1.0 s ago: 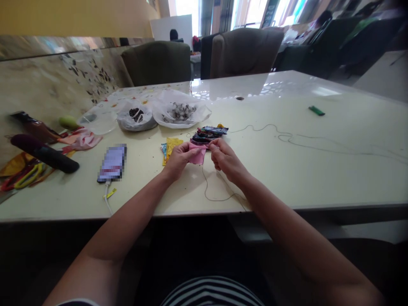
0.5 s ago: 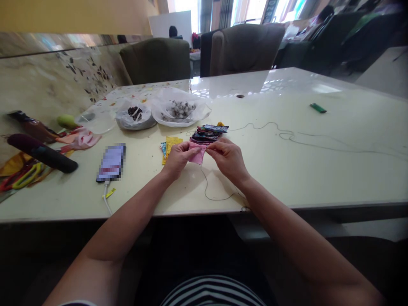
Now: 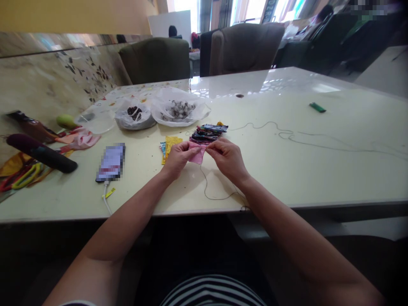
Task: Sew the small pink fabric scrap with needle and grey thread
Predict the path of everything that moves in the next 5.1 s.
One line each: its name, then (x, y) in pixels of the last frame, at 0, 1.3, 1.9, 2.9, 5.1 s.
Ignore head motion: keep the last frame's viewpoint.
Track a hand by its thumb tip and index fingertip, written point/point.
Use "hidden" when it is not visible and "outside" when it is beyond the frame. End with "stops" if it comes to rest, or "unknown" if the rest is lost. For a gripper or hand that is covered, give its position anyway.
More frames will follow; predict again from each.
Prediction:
sewing needle with grey thread: (205, 148) (205, 150) (205, 149) (204, 148) (266, 236)
left hand: (203, 148)/(202, 148) (205, 150)/(202, 150) (205, 149)/(202, 150) (202, 148)/(202, 149) (195, 144)/(191, 148)
right hand: (207, 149)/(205, 152) (205, 151)/(206, 154) (205, 151)/(208, 155) (203, 150)/(209, 153) (270, 247)/(295, 264)

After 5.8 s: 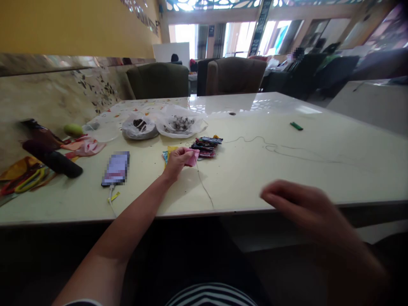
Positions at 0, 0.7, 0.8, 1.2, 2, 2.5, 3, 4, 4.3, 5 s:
small pink fabric scrap: (193, 157) (206, 167) (208, 171) (206, 170) (207, 169) (209, 171) hidden (196, 160) (193, 157) (196, 160)
sewing needle with grey thread: (260, 196) (96, 226) (96, 229) (89, 235) (100, 224) (94, 231) (94, 241) (144, 245) (213, 148) (206, 152)
left hand: (195, 152)/(195, 153) (205, 166)/(205, 169) (207, 167)/(207, 169) (205, 166)/(206, 168) (206, 164)/(206, 166) (207, 165)/(207, 167) (209, 167)/(209, 167) (201, 159)/(198, 162) (195, 150)/(193, 153) (198, 153)/(198, 154)
right hand: (251, 189)/(255, 196) (105, 229)/(110, 234) (104, 230)/(111, 233) (96, 237)/(106, 238) (99, 233)/(112, 235) (94, 241)/(107, 243) (102, 238)/(114, 247) (152, 241)/(147, 251) (209, 149)/(210, 153) (206, 151)/(208, 156)

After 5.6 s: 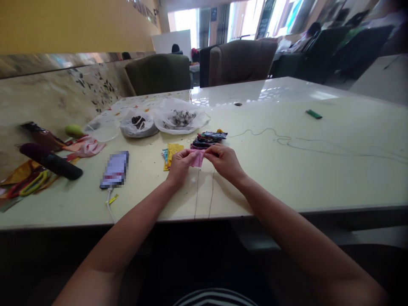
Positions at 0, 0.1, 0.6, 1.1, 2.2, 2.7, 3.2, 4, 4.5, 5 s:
left hand: (199, 152)/(200, 152) (199, 152)/(200, 152) (201, 152)/(202, 153) (200, 152)/(200, 153) (201, 153)/(201, 154) (202, 154)/(202, 154) (201, 152)/(201, 152) (204, 159)/(199, 161) (198, 153)/(194, 157) (197, 151)/(194, 155)

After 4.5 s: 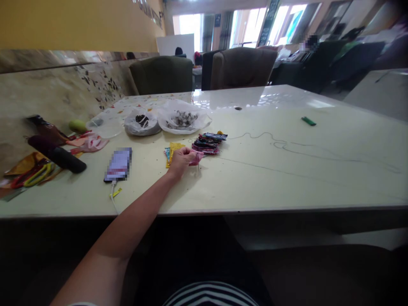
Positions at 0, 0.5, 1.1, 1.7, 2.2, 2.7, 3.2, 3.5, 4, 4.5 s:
small pink fabric scrap: (197, 157) (196, 155) (196, 153) (196, 152) (197, 151) (193, 151) (194, 152) (192, 151) (191, 150) (188, 149)
sewing needle with grey thread: hidden hidden (233, 165) (201, 161) (197, 157) (216, 211) (220, 238) (204, 212) (215, 158) (213, 161)
left hand: (200, 152)/(195, 155) (199, 150)/(196, 153) (198, 148)/(195, 151) (198, 148)/(196, 151) (198, 148)/(194, 151) (195, 147)/(193, 149) (197, 147)/(193, 149) (194, 145)/(193, 146) (192, 144)/(191, 147) (191, 143)/(190, 145)

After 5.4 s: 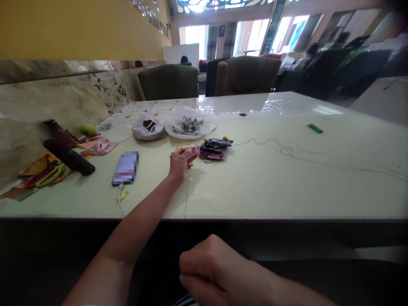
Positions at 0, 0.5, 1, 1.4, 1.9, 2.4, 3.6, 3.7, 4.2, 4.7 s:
small pink fabric scrap: (193, 154) (192, 155) (206, 160) (206, 160) (207, 162) stops
sewing needle with grey thread: (180, 272) (201, 206) (212, 171) (218, 153) (211, 158) stops
left hand: (197, 147)/(194, 149) (196, 148)/(193, 150) (207, 154)/(205, 156) (208, 155)/(207, 156) (210, 157)/(209, 157) stops

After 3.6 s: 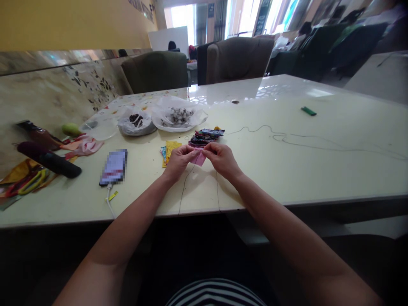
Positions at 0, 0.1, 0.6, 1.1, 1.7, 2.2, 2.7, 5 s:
small pink fabric scrap: (198, 156) (199, 156) (198, 156) (197, 158) (197, 159) (201, 156) (196, 161) (190, 153)
sewing needle with grey thread: (202, 150) (202, 151) (202, 149) (202, 150) (202, 152) (201, 154) (197, 156) hidden
left hand: (202, 151)/(199, 152) (202, 152)/(199, 153) (200, 150)/(199, 150) (200, 149)/(199, 151) (203, 153)/(201, 155) (206, 159)/(203, 161) (204, 152)/(199, 159) (190, 146)/(188, 149)

